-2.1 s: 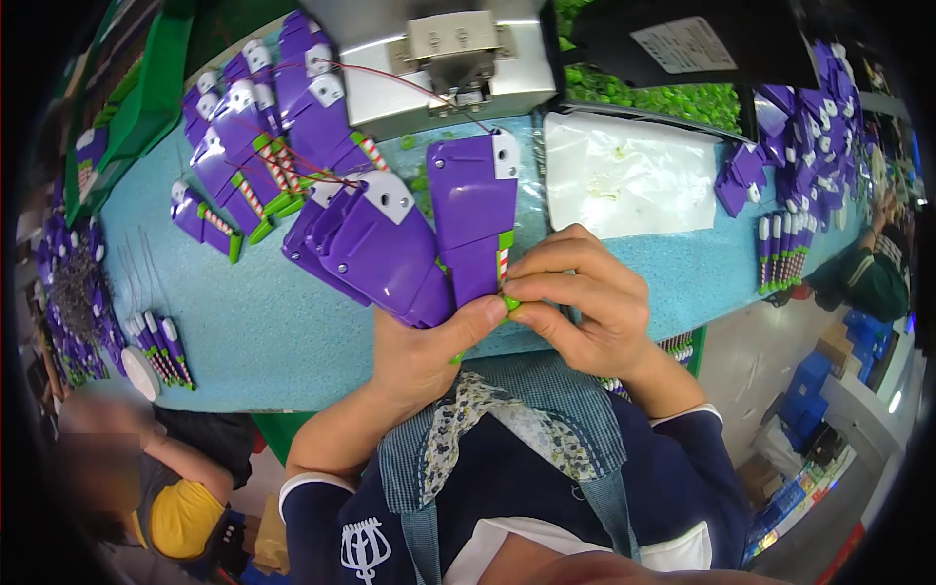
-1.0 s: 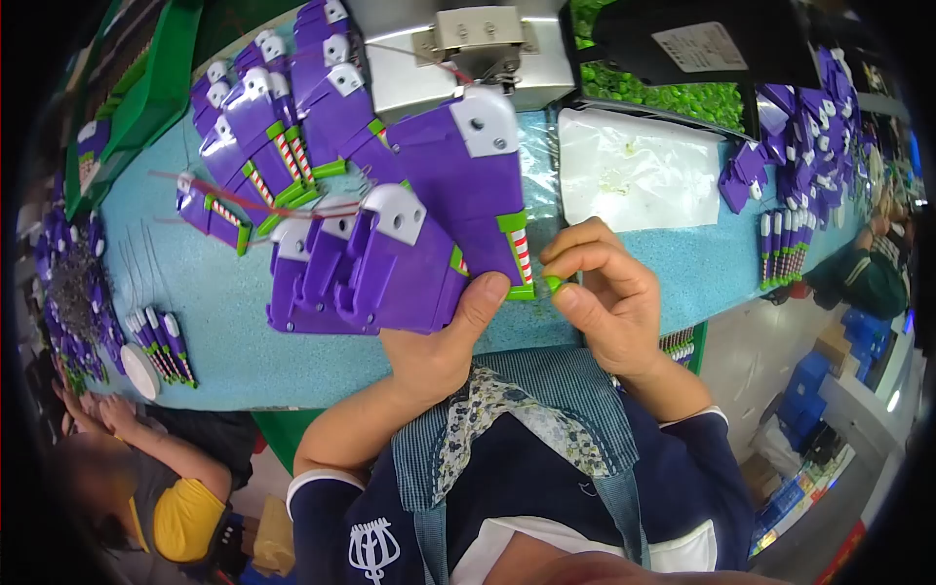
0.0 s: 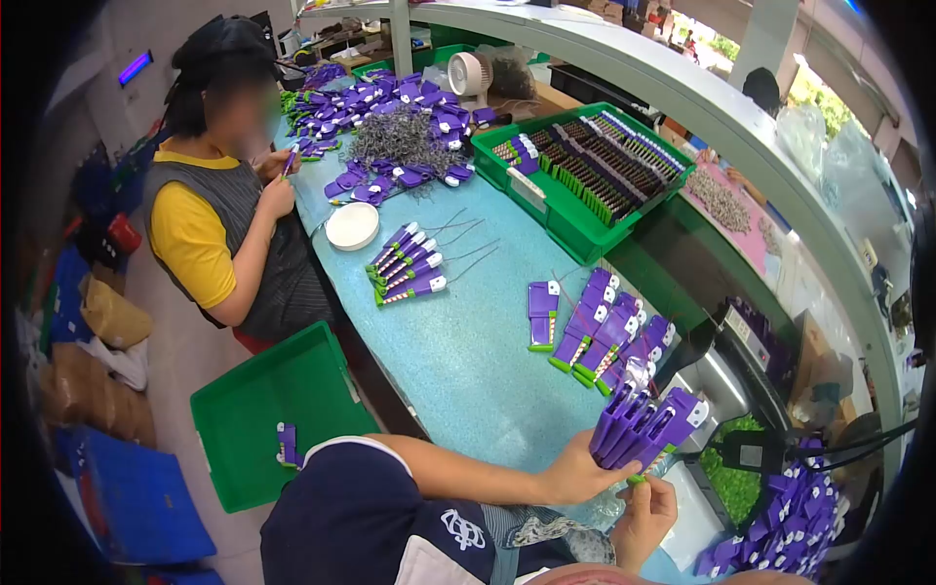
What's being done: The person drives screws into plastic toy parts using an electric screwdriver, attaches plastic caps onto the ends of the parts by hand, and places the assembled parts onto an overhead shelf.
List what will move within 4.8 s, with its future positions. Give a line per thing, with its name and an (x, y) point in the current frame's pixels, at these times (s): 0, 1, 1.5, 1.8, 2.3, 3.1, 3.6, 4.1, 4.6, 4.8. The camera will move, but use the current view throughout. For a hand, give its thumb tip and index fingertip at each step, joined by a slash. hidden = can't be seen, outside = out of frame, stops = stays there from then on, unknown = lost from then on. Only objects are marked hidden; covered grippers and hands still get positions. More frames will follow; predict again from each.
bunch of purple toy wings: (643, 429) (681, 287) (733, 288) (728, 292) hidden hidden hidden hidden hidden hidden
purple toy wing: (543, 314) (543, 314) (543, 314) (543, 314) (543, 303) (634, 447) (638, 452) (651, 456) (638, 456) (635, 458)
small green cap: hidden hidden hidden hidden hidden (639, 490) (631, 494) (671, 506) (664, 509) (649, 508)
left hand: (639, 465)/(639, 443) (668, 320)/(667, 315) (733, 308)/(716, 301) (699, 283)/(696, 282) (549, 326)/(527, 305) (629, 485)/(627, 467) (631, 487)/(627, 472) (639, 472)/(642, 474) (632, 499)/(646, 477) (632, 500)/(644, 482)
right hand: (645, 484)/(645, 478) (650, 494)/(654, 492) (646, 492)/(650, 494) (641, 492)/(642, 497) (627, 484)/(637, 480) (630, 495)/(650, 479) (625, 500)/(640, 489) (668, 514)/(679, 507) (657, 512)/(665, 505) (644, 512)/(654, 504)

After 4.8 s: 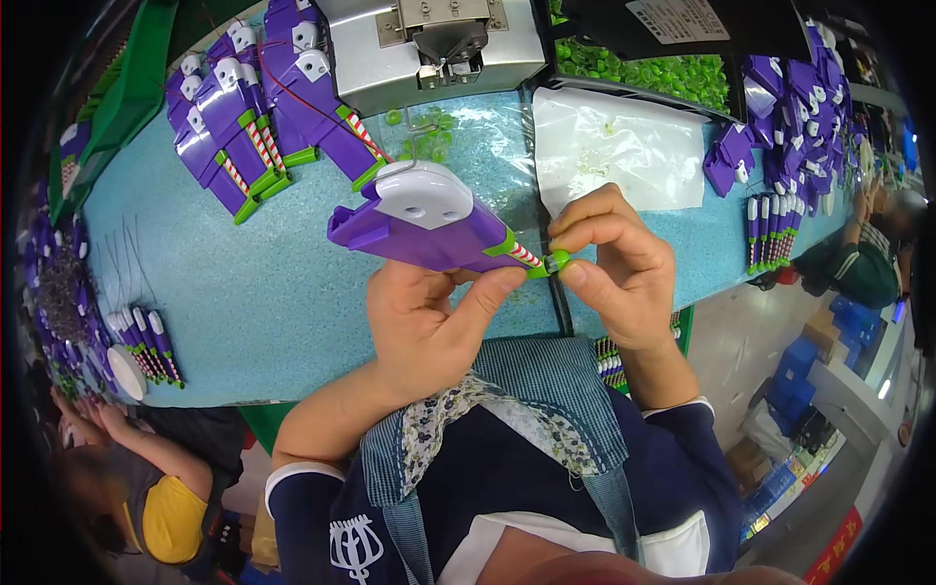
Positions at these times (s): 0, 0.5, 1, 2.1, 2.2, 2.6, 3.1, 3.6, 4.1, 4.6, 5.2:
purple toy wing: (431, 227) (297, 225) (247, 133) (367, 208) (352, 215) (350, 225) (344, 277) (225, 284) (145, 189) (144, 229) (315, 223)
purple toy wing: (325, 114) (325, 114) (325, 114) (470, 201) (459, 191) (446, 175) (447, 215) (289, 233) (165, 178) (163, 210) (351, 226)
purple toy wing: (241, 127) (241, 127) (241, 127) (241, 127) (241, 127) (241, 127) (241, 127) (241, 127) (241, 127) (200, 162) (421, 208)
small green cap: (559, 260) (399, 261) hidden hidden hidden hidden hidden hidden hidden hidden hidden
small green cap: hidden hidden hidden (582, 207) (605, 172) (609, 174) (549, 268) (379, 274) hidden hidden hidden
left hand: (510, 285)/(496, 243) (381, 256)/(380, 225) (346, 147)/(312, 159) (479, 258)/(463, 206) (452, 245)/(450, 206) (478, 268)/(472, 225) (501, 283)/(496, 257) (336, 272)/(347, 240) (235, 172)/(217, 186) (252, 201)/(238, 179) (460, 271)/(448, 239)
right hand: (556, 276)/(560, 247) (493, 219)/(500, 200) (483, 146)/(464, 127) (579, 222)/(590, 197) (607, 187)/(614, 166) (608, 190)/(616, 170) (542, 285)/(547, 262) (518, 298)/(527, 278) (460, 197)/(452, 190) (455, 241)/(442, 225) (490, 281)/(480, 249)

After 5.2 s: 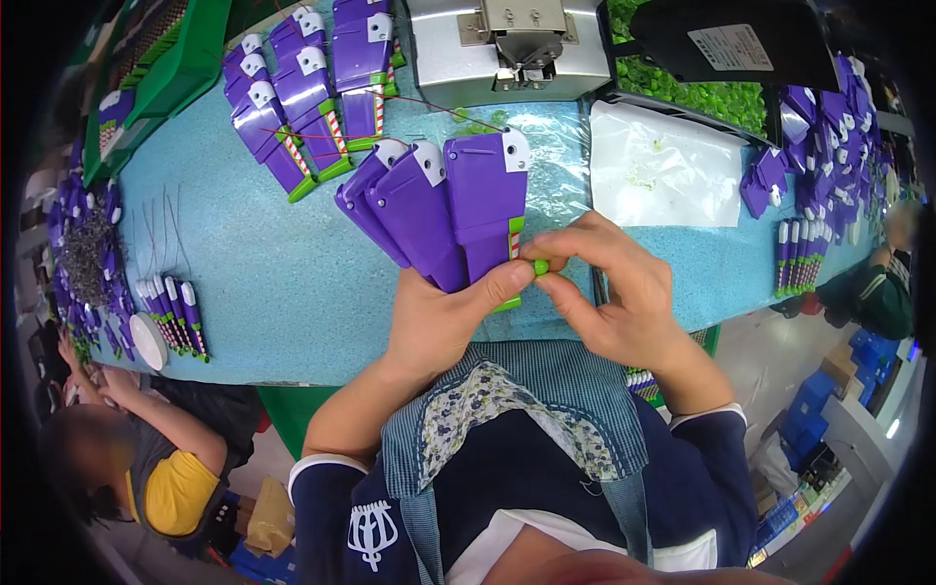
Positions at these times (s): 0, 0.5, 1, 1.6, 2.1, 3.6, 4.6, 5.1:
purple toy wing: (377, 208) (396, 192) (369, 208) (341, 272) (200, 212) (326, 198) (337, 256) (300, 216)
purple toy wing: (417, 212) (459, 196) (454, 201) (435, 262) (220, 194) (366, 192) (370, 244) (295, 250)
purple toy wing: (487, 202) (539, 193) (534, 168) (532, 202) (255, 182) (410, 203) (437, 246) (345, 237)
purple toy wing: (271, 139) (271, 139) (271, 139) (271, 139) (271, 139) (510, 167) (522, 177) (418, 217)
small green cap: (540, 266) (611, 234) (657, 176) (604, 267) (349, 229) hidden hidden hidden
small green cap: hidden hidden hidden hidden hidden (654, 174) (586, 262) (485, 290)
left hand: (519, 265)/(508, 234) (550, 269)/(546, 229) (524, 264)/(522, 223) (565, 279)/(558, 244) (333, 210)/(320, 180) (477, 241)/(479, 203) (550, 257)/(539, 231) (466, 285)/(460, 234)
right hand: (547, 277)/(544, 244) (611, 245)/(624, 221) (664, 188)/(671, 175) (598, 279)/(607, 259) (523, 181)/(525, 162) (660, 189)/(666, 172) (580, 271)/(591, 255) (500, 313)/(500, 287)

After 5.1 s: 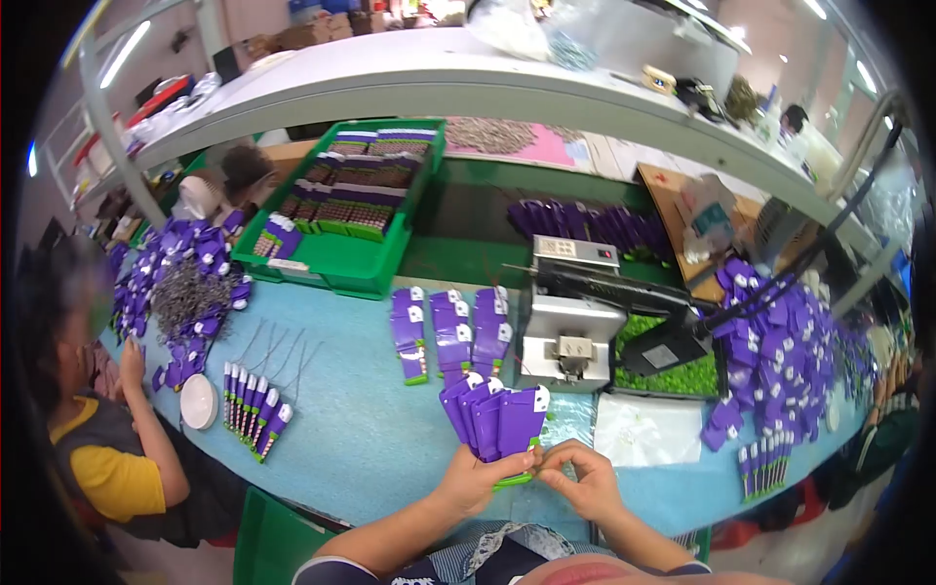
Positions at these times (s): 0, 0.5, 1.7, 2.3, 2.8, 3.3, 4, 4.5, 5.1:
purple toy wing: (458, 409) (399, 223) (443, 214) (465, 203) (466, 216) (462, 218) stops
purple toy wing: (475, 417) (412, 223) (452, 214) (475, 204) (476, 215) (469, 220) stops
purple toy wing: (493, 421) (424, 222) (463, 213) (484, 205) (488, 215) (485, 223) stops
purple toy wing: (521, 424) (439, 222) (474, 215) (493, 207) (500, 215) (503, 226) stops
left hand: (531, 458)/(529, 440) (446, 232)/(446, 236) (486, 225)/(482, 234) (505, 218)/(487, 229) (483, 233)/(461, 212) (375, 381)/(353, 363) (372, 404)/(349, 385) (375, 407)/(354, 388) (319, 420)/(311, 383)
right hand: (537, 485)/(540, 472) (555, 447)/(565, 451) (544, 445)/(551, 457) (539, 439)/(547, 454) (560, 437)/(555, 456) (559, 436)/(559, 448) (542, 440)/(552, 450) (366, 410)/(334, 359) (230, 447)/(216, 388)

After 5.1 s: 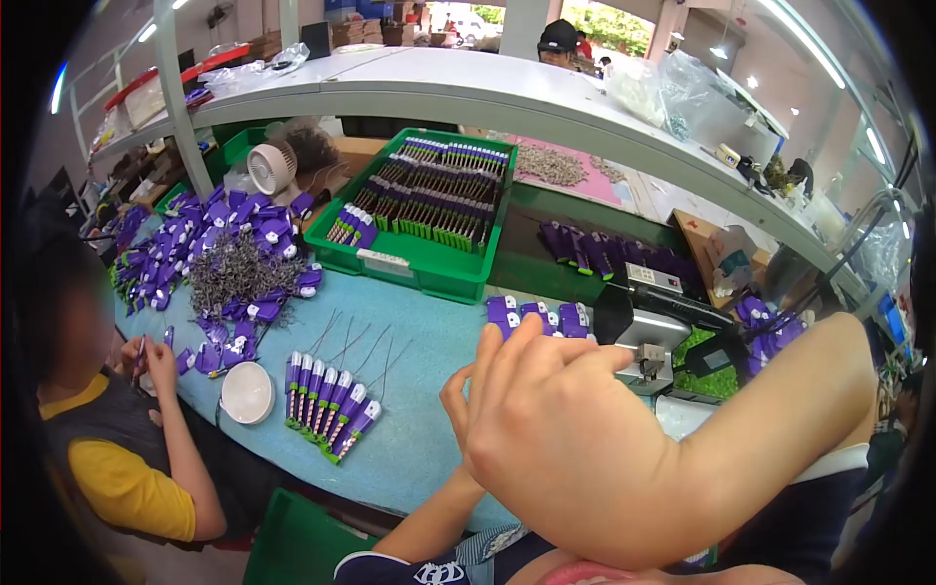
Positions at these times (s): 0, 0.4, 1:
left hand: (586, 386)/(570, 357) (572, 372)/(555, 332) (562, 403)/(549, 363)
right hand: (519, 425)/(532, 359) (426, 411)/(399, 345) (544, 450)/(515, 373)

